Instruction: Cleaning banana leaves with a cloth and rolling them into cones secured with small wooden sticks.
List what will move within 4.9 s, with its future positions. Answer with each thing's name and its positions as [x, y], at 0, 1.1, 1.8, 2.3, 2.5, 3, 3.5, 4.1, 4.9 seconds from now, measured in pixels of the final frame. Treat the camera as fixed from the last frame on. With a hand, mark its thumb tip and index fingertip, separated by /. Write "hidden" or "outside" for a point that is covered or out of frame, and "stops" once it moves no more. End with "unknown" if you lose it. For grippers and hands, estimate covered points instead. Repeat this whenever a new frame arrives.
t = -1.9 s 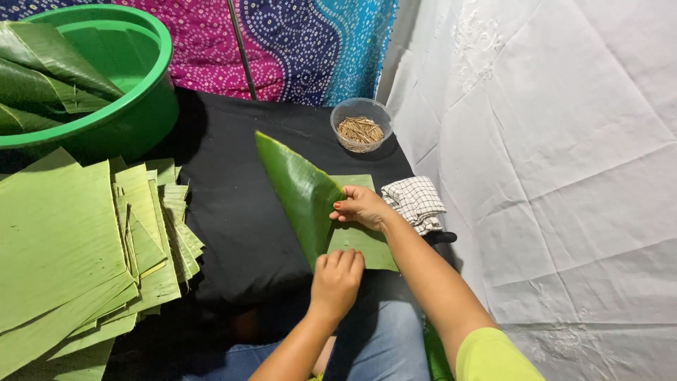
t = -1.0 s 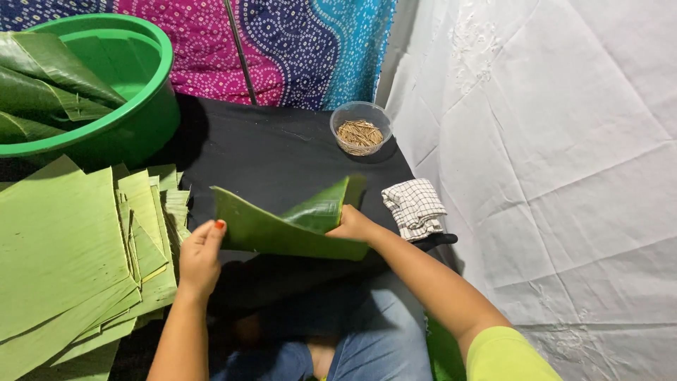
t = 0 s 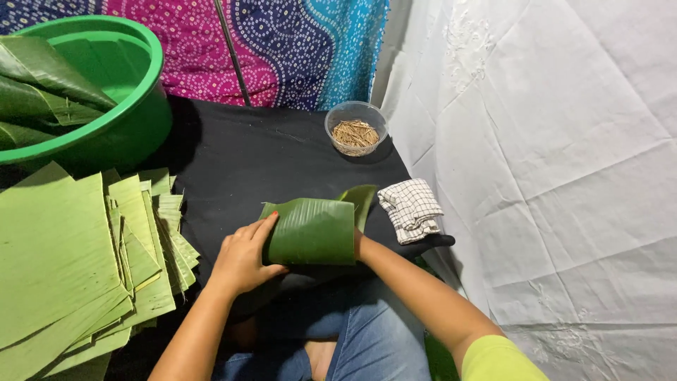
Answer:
banana leaf with glossy dark green side: [315, 230] [310, 239] [297, 216] [266, 171] [272, 173] [276, 173] [274, 176] [269, 163] [264, 165]
left hand: [282, 272]/[276, 212] [274, 240]/[272, 262] [258, 216]/[278, 261] [237, 201]/[293, 213] [242, 200]/[290, 226] [252, 203]/[281, 209] [302, 241]/[269, 198] [281, 205]/[276, 187] [273, 205]/[283, 196]
right hand: [299, 248]/[283, 231] [340, 244]/[330, 240] [318, 203]/[321, 213] [278, 242]/[302, 185] [277, 237]/[306, 179] [276, 229]/[303, 175] [281, 224]/[307, 174] [301, 196]/[306, 174] [350, 158]/[349, 149]

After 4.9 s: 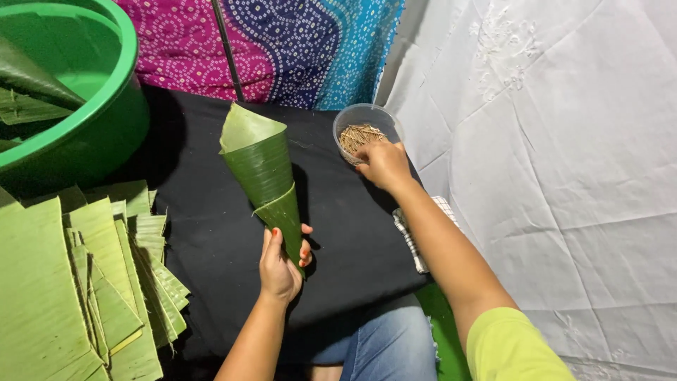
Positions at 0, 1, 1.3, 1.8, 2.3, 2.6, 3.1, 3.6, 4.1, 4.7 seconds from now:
clear plastic bowl of wooden sticks: [367, 135] [367, 156] [362, 160] [368, 165] stops
small wooden stick: hidden hidden hidden hidden hidden hidden hidden hidden [343, 189] [298, 230]
left hand: [275, 227]/[286, 216] [271, 228]/[280, 208] [272, 227]/[281, 208] [272, 224]/[281, 207] [274, 222]/[283, 203] [273, 224]/[284, 206] [273, 225]/[284, 209] stops
right hand: [359, 168]/[358, 158] [384, 166]/[377, 163] [381, 167]/[376, 167] [363, 150]/[366, 154] [360, 151]/[362, 153] [364, 152]/[366, 154] [366, 153]/[369, 156] [368, 155]/[369, 153] [353, 191]/[347, 191] [309, 230]/[301, 230]

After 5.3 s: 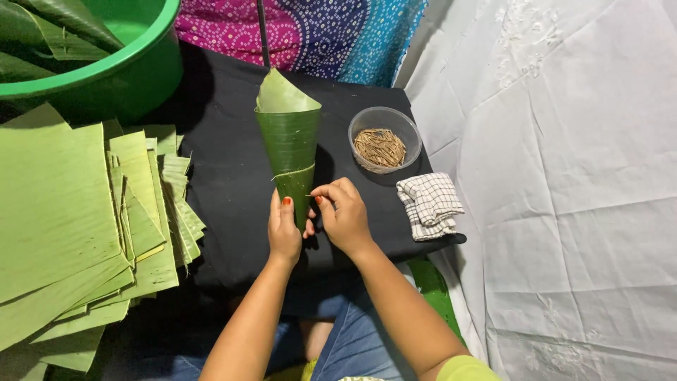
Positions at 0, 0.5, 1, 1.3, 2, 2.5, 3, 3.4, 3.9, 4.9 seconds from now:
banana leaf with glossy dark green side: [289, 145] [288, 146] [290, 146] [293, 147] [293, 145] [299, 145] [307, 146] [311, 151] stops
left hand: [283, 197]/[289, 178] [284, 198]/[289, 179] [283, 196]/[287, 176] [286, 197]/[288, 176] [291, 200]/[289, 177] [295, 201]/[291, 178] [292, 198]/[294, 179] [293, 199]/[297, 181] stops

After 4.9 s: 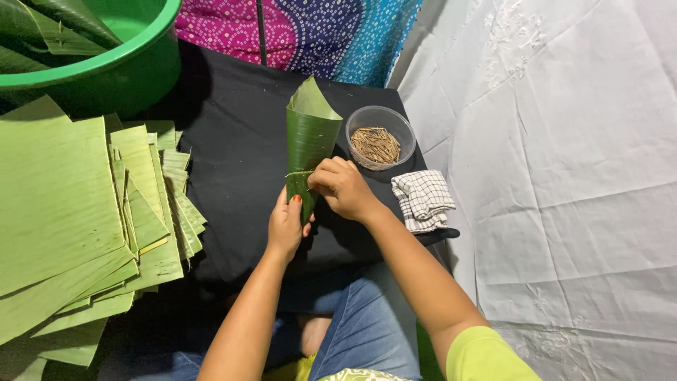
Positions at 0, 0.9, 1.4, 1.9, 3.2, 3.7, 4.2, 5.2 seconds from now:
banana leaf with glossy dark green side: [309, 146] [305, 145] [302, 145] [299, 143] [300, 177] [272, 219] [207, 72] outside
left hand: [295, 197]/[298, 176] [290, 193]/[303, 180] [290, 192]/[303, 183] [290, 192]/[298, 176] [316, 212]/[297, 186] [299, 203]/[279, 171] [239, 150]/[211, 111] outside
right hand: [312, 184]/[313, 189] [310, 188]/[308, 190] [307, 190]/[306, 189] [312, 184]/[320, 180] [292, 214]/[309, 169] [264, 223]/[271, 183] [208, 154]/[218, 118] outside

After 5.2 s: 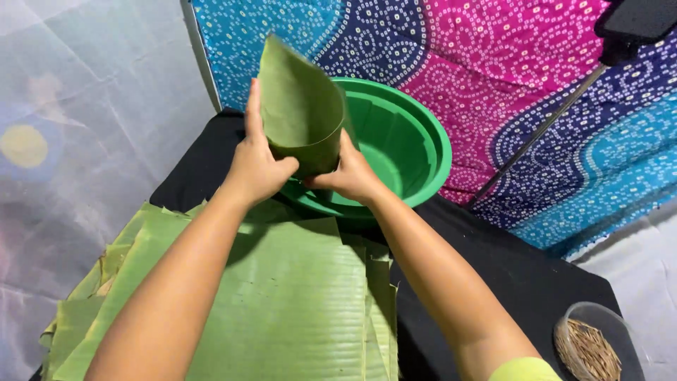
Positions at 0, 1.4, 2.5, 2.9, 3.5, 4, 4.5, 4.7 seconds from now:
banana leaf with glossy dark green side: [303, 116] [291, 153] stops
pale green rectangular banana leaf: [259, 312] [259, 312] [249, 290] [253, 316] outside outside outside outside
left hand: [291, 154]/[253, 72] [234, 184]/[234, 133] [114, 346]/[100, 331] [90, 359]/[87, 352] outside outside outside outside
right hand: [296, 182]/[318, 128] [321, 162]/[325, 118] [343, 334]/[367, 302] [378, 328]/[389, 290] outside outside outside outside

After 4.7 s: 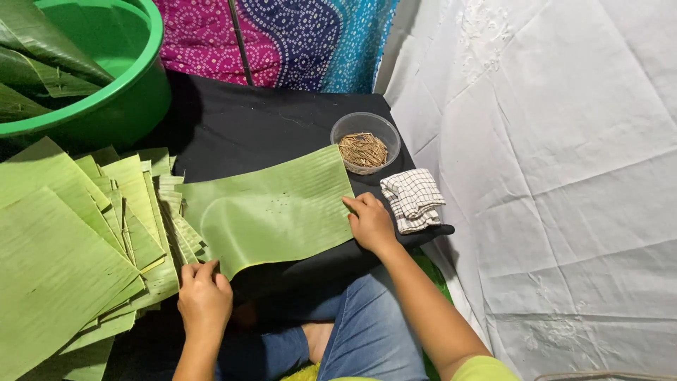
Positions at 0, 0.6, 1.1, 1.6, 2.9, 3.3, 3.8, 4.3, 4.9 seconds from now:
pale green rectangular banana leaf: [273, 212] [277, 215] [283, 215] [289, 216] stops
white checkered cloth: [413, 199] [413, 199] [413, 199] [405, 195] [358, 209] [251, 216] [350, 194] [214, 210] [329, 171]
left hand: [217, 277]/[214, 265] [215, 279]/[215, 264] [221, 276]/[215, 256] [221, 273]/[211, 254] [217, 272]/[211, 253] [227, 268]/[223, 253] stops
right hand: [353, 217]/[345, 200] [374, 165]/[379, 157] [356, 224]/[356, 210] [403, 203]/[402, 187] [368, 222]/[361, 208] [275, 227]/[260, 216] [362, 207]/[353, 194] [228, 211]/[213, 201] [337, 179]/[331, 163]

